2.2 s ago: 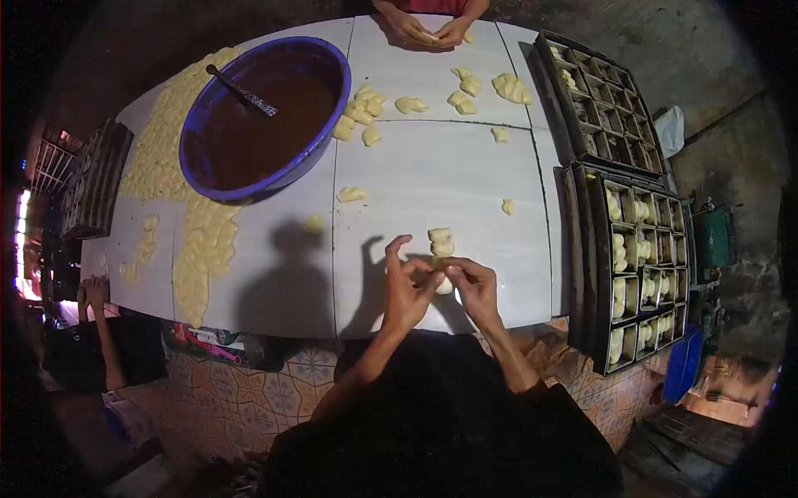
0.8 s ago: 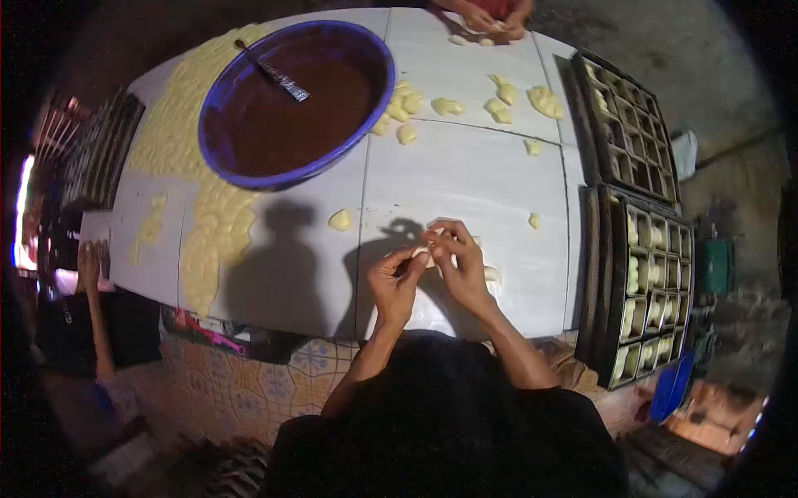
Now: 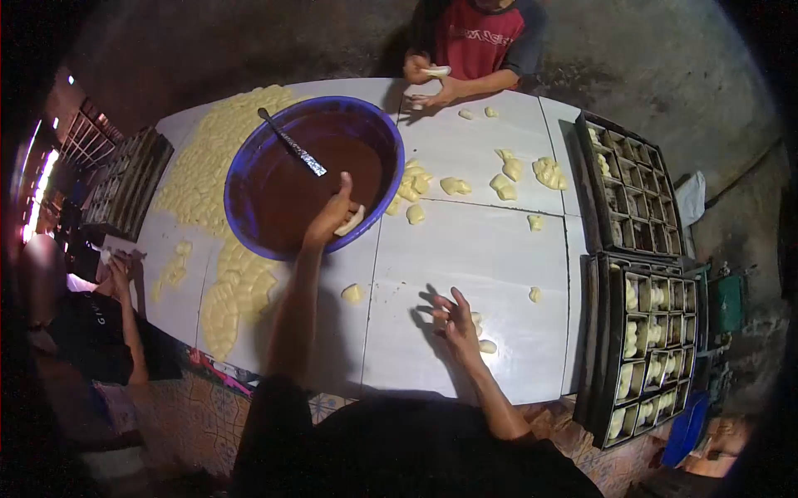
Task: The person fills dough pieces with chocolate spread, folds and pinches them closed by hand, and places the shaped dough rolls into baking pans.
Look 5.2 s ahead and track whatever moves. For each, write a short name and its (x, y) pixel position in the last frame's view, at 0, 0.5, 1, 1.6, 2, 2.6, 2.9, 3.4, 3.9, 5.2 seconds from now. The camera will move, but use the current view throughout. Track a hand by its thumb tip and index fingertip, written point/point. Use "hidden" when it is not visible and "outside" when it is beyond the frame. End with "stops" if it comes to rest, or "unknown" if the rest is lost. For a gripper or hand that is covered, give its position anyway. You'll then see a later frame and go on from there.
oblong dough piece: (350, 220) (450, 310) (465, 362) (490, 330) (484, 334) hidden hidden hidden hidden (486, 342)
small dough piece: (353, 293) (353, 293) (353, 293) (353, 293) (350, 292) (450, 350) (467, 330) (366, 207) (447, 323) (487, 331)
left hand: (342, 174)/(354, 214) (441, 317)/(446, 304) (468, 354)/(457, 341) (404, 320)/(399, 304) (355, 297)/(350, 281) (444, 355)/(446, 351) (382, 321)/(454, 312) (365, 185)/(362, 211) (456, 339)/(455, 318) (480, 322)/(482, 301)
right hand: (447, 324)/(455, 287) (453, 326)/(454, 312) (475, 360)/(470, 354) (496, 340)/(490, 321) (494, 332)/(493, 317) (452, 347)/(445, 331) (452, 357)/(461, 297) (456, 319)/(469, 283) (458, 344)/(454, 327) (494, 329)/(490, 324)

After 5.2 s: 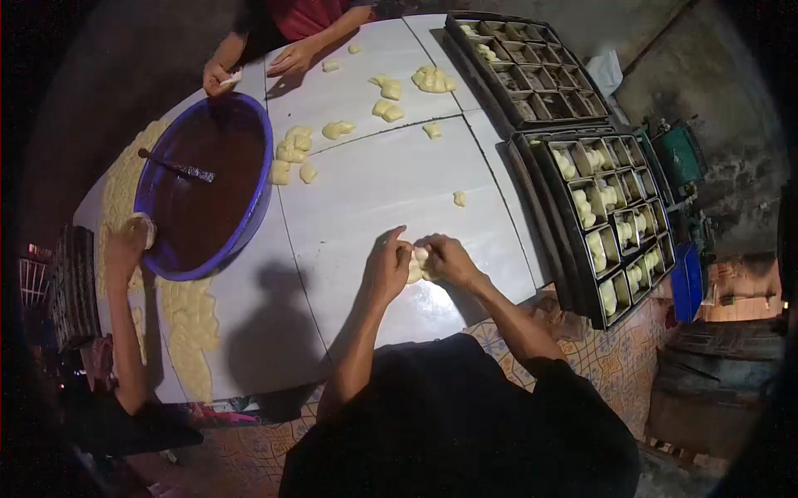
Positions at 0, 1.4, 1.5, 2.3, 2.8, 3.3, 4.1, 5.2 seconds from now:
row of dough rolls: (414, 266) (425, 258) (425, 258) (414, 254) (592, 175) (632, 146) (639, 153) hidden
oblong dough piece: (426, 265) (642, 187) (634, 185) hidden hidden hidden hidden hidden
small dough piece: (421, 254) (654, 182) (643, 183) hidden hidden hidden hidden hidden
left hand: (407, 247)/(401, 226) (447, 257)/(415, 245) (444, 257)/(410, 247) (359, 299)/(355, 288) (364, 286)/(356, 278) (369, 293)/(363, 287) (380, 284)/(376, 287) (366, 281)/(363, 275)
right hand: (427, 249)/(423, 245) (641, 182)/(639, 176) (640, 175)/(635, 174) (412, 281)/(403, 249) (587, 167)/(583, 155) (629, 147)/(636, 134) (619, 174)/(615, 162) (418, 217)/(406, 204)

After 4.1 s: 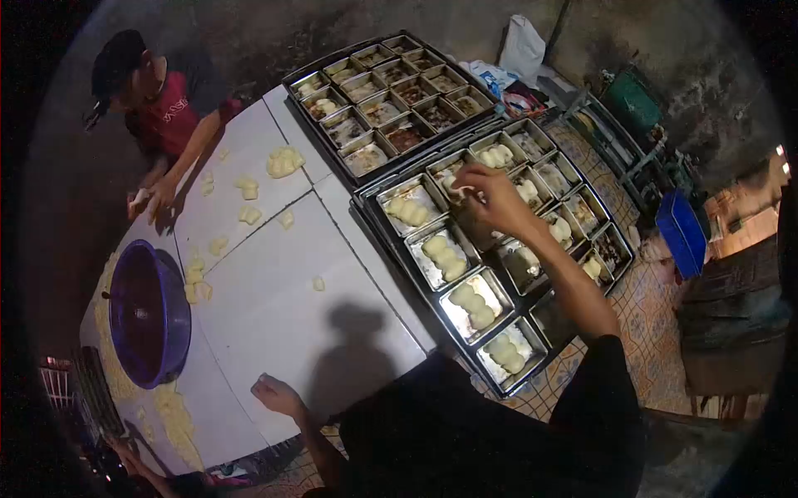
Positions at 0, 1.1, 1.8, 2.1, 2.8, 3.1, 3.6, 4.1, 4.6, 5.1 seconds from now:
clump of dough pieces: (196, 279) (196, 279) (197, 290) (228, 374) (240, 384) stops
pale dough piece: hidden hidden hidden hidden (274, 342) (236, 386) (148, 331) (203, 350) (235, 388) (268, 412)
left hand: (263, 378)/(267, 378) (252, 378)/(248, 374) (188, 295)/(189, 294) (228, 386)/(226, 384) (246, 396)/(227, 375) (230, 392)/(230, 386) (125, 341)/(145, 321) (162, 344)/(187, 338) (231, 395)/(230, 387) (250, 413)/(232, 392)
right hand: (468, 202)/(457, 188) (263, 324)/(256, 312) (187, 290)/(189, 285) (229, 371)/(217, 355) (262, 359)/(254, 339) (221, 382)/(221, 373) (201, 373)/(204, 342) (208, 352)/(209, 352) (235, 390)/(222, 381) (259, 410)/(250, 397)

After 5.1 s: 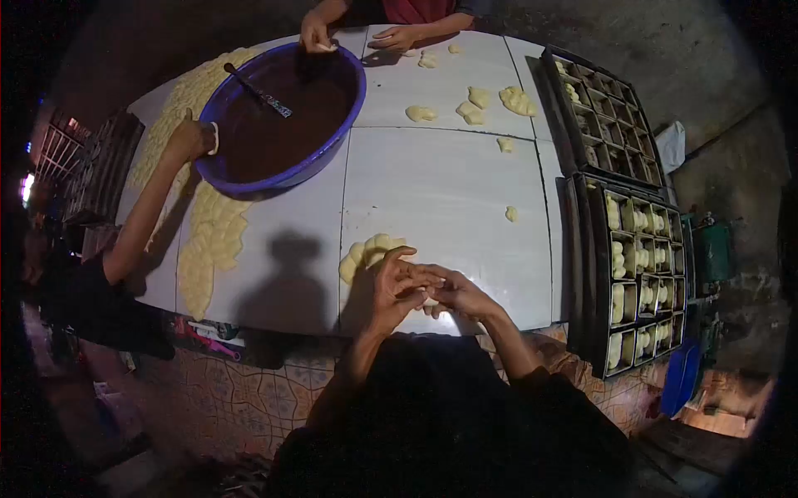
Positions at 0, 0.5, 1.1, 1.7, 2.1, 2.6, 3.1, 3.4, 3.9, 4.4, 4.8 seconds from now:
pale dough piece: (431, 300) (442, 242) stops
pale dough piece: (397, 276) (395, 278) (407, 253) (324, 132) (384, 210) (420, 253) (422, 271) (423, 274) (448, 230) (443, 230) (437, 230)
pale dough piece: hidden hidden hidden hidden hidden hidden hidden hidden (396, 249) (396, 249) (452, 247)
left hand: (429, 291)/(419, 257) (372, 278)/(370, 268) (382, 251)/(397, 238) (327, 118)/(315, 129) (366, 192)/(376, 196) (412, 256)/(412, 246) (423, 270)/(415, 258) (417, 262)/(412, 259) (407, 264)/(385, 236) (384, 269)/(387, 237) (388, 257)/(377, 231)
right hand: (427, 293)/(412, 273) (398, 291)/(398, 268) (386, 261)/(376, 229) (415, 212)/(410, 200) (409, 212)/(399, 207) (429, 249)/(430, 235) (427, 256)/(425, 249) (423, 264)/(421, 262) (448, 237)/(444, 218) (415, 246)/(410, 223) (446, 265)/(442, 237)

